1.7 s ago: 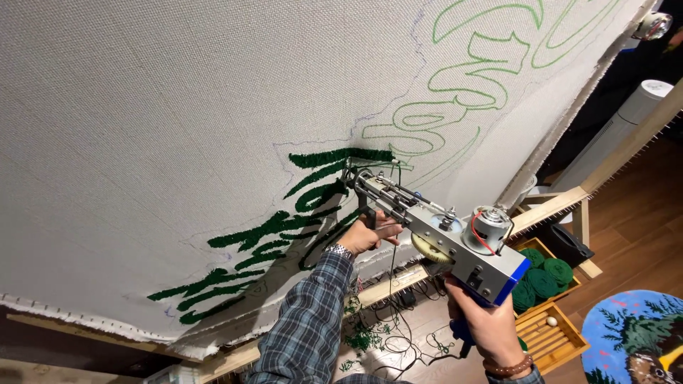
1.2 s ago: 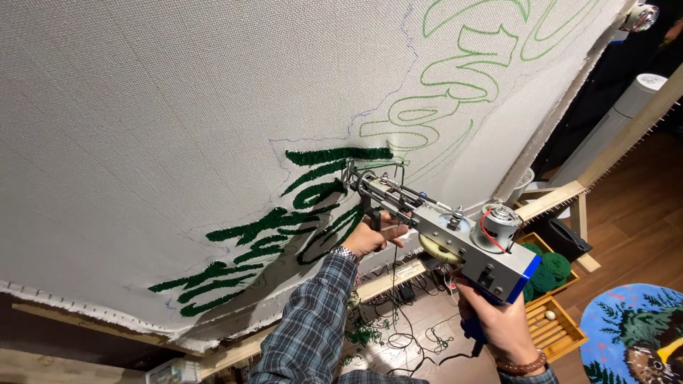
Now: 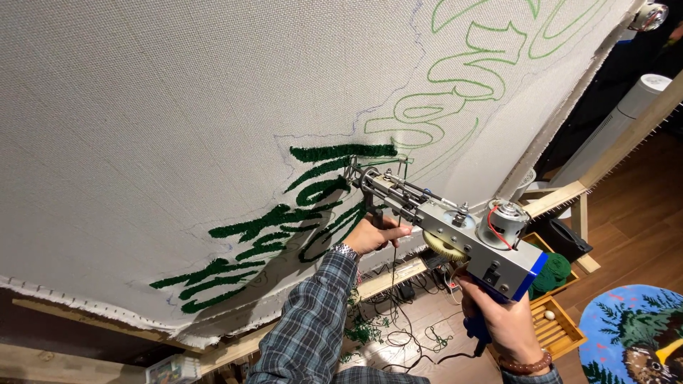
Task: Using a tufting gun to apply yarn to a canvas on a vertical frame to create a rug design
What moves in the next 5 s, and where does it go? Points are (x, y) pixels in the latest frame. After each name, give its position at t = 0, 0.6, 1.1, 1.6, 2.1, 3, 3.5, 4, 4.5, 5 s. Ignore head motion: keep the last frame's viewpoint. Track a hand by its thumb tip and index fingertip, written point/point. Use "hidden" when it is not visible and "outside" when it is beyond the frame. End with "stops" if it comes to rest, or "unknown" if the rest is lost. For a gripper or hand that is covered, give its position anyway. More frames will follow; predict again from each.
silver and blue tufting gun: (463, 241) (436, 224) (411, 220) (408, 220) (410, 220) (460, 239) (467, 248) (456, 245) (434, 226) (410, 219)
left hand: (409, 232)/(409, 235) (397, 212)/(395, 211) (378, 202)/(378, 205) (375, 201)/(376, 203) (371, 200)/(376, 205) (407, 219)/(405, 224) (414, 230)/(405, 233) (408, 230)/(401, 230) (393, 213)/(385, 214) (378, 202)/(379, 205)
right hand: (464, 285)/(468, 270) (439, 269)/(453, 245) (411, 270)/(427, 248) (410, 271)/(427, 249) (410, 267)/(428, 247) (463, 285)/(474, 264) (469, 297)/(474, 282) (460, 291)/(470, 272) (441, 273)/(450, 253) (412, 264)/(421, 248)

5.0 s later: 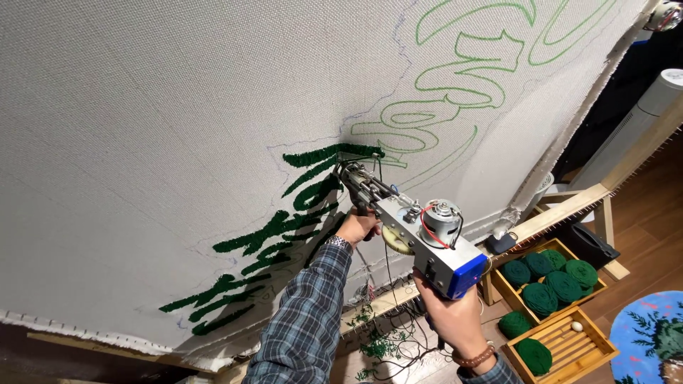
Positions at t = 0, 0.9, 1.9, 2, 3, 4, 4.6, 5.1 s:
silver and blue tufting gun: (416, 233) (451, 245) (485, 265) (483, 265) (432, 231) (453, 237) (501, 259) (508, 257)
left hand: (384, 215)/(385, 218) (403, 232)/(398, 230) (425, 255)/(423, 253) (425, 254)/(421, 255) (398, 222)/(386, 219) (405, 223)/(391, 223) (432, 240)/(431, 241) (351, 183)/(364, 184)
right hand: (417, 282)/(428, 264) (454, 297)/(466, 271) (484, 315)/(486, 311) (483, 315)/(484, 313) (440, 284)/(455, 254) (460, 290)/(475, 261) (501, 310)/(501, 297) (511, 312)/(506, 305)

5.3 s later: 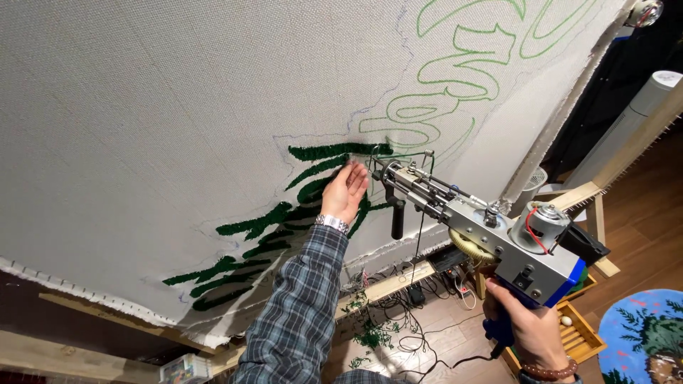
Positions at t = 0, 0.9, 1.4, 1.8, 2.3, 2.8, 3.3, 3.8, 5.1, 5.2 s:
silver and blue tufting gun: (490, 237) (471, 242) (464, 237) (444, 219) (414, 219) (418, 217) (442, 221) (473, 242) (422, 210) (421, 209)
left hand: (350, 166)/(357, 165) (406, 231)/(400, 222) (406, 220)/(395, 222) (403, 211)/(397, 215) (380, 212)/(376, 215) (369, 187)/(375, 189) (396, 206)/(383, 209) (417, 222)/(394, 225) (387, 203)/(386, 204) (388, 203)/(381, 203)
right hand: (490, 287)/(488, 284) (471, 287)/(473, 285) (463, 280)/(467, 276) (448, 264)/(457, 248) (414, 260)/(430, 237) (416, 255)/(432, 233) (443, 269)/(457, 249) (469, 288)/(473, 292) (420, 249)/(426, 229) (418, 248)/(425, 228)

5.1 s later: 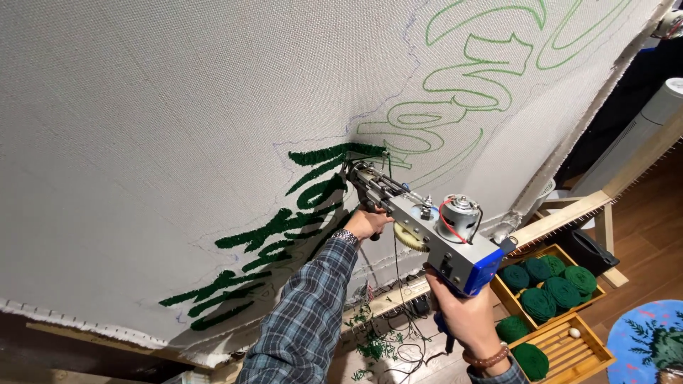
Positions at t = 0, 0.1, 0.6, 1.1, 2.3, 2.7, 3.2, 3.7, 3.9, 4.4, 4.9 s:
silver and blue tufting gun: (429, 227) (428, 227) (432, 227) (471, 246) (506, 258) (508, 258) (504, 257) (503, 258) (504, 258) (503, 259) (490, 262)
left hand: (391, 217)/(390, 217) (392, 217)/(385, 217) (393, 211)/(389, 215) (414, 225)/(403, 225) (362, 182)/(357, 175) (361, 196)/(353, 190) (355, 190)/(349, 186) (343, 190)/(344, 188) (361, 193)/(352, 188) (350, 189)/(350, 187) (405, 239)/(395, 224)
right hand: (429, 274)/(435, 253) (427, 274)/(434, 251) (430, 277)/(441, 252) (472, 297)/(478, 288) (504, 310)/(511, 324) (505, 309)/(514, 316) (503, 308)/(510, 317) (503, 309)/(510, 322) (502, 310)/(509, 321) (502, 314)/(508, 320) (495, 319)/(499, 306)

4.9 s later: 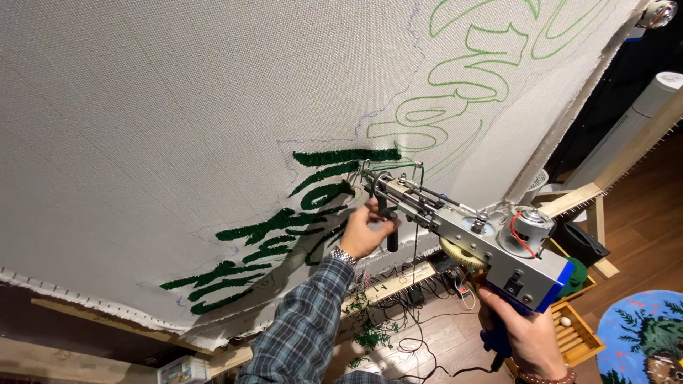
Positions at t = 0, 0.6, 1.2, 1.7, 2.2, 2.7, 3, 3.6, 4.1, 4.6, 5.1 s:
silver and blue tufting gun: (479, 243) (467, 238) (422, 217) (425, 217) (418, 212) (434, 216) (463, 230) (486, 237) (489, 244) (477, 240) (466, 230)
left hand: (399, 222)/(390, 210) (410, 226)/(400, 217) (389, 209)/(375, 208) (390, 210)/(387, 208) (385, 202)/(368, 202) (394, 205)/(376, 200) (408, 214)/(395, 213) (426, 217)/(409, 220) (427, 223)/(409, 224) (423, 228)/(413, 235) (419, 224)/(416, 229)
right hand: (483, 296)/(487, 284) (468, 287)/(472, 280) (422, 266)/(446, 247) (425, 266)/(453, 247) (418, 261)/(440, 240) (436, 266)/(457, 241) (464, 280)/(472, 266) (485, 287)/(487, 287) (493, 296)/(494, 289) (480, 290)/(483, 288) (469, 279)/(473, 272)

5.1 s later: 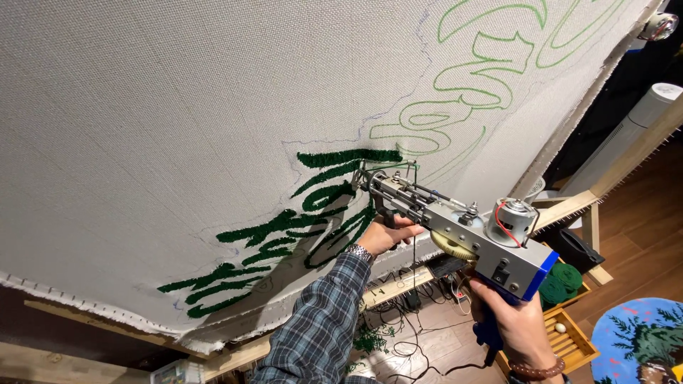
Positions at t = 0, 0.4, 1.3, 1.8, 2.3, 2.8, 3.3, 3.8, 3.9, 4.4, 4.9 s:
silver and blue tufting gun: (470, 237) (441, 222) (429, 219) (436, 218) (482, 237) (505, 244) (511, 236) (519, 240) (519, 240) (516, 236) (512, 235)
left hand: (422, 230)/(418, 234) (405, 213)/(402, 213) (389, 201)/(386, 203) (393, 198)/(395, 195) (423, 217)/(413, 222) (433, 225)/(417, 218) (355, 175)/(350, 169) (348, 179)/(347, 177) (353, 176)/(348, 172) (351, 162)/(350, 161) (357, 172)/(352, 159)
right hand: (472, 286)/(477, 279) (442, 273)/(451, 261) (427, 263)/(453, 242) (431, 259)/(447, 242) (481, 285)/(487, 293) (502, 293)/(509, 299) (513, 288)/(517, 295) (518, 290)/(526, 294) (518, 289)/(526, 295) (516, 289)/(527, 293) (512, 288)/(523, 291)

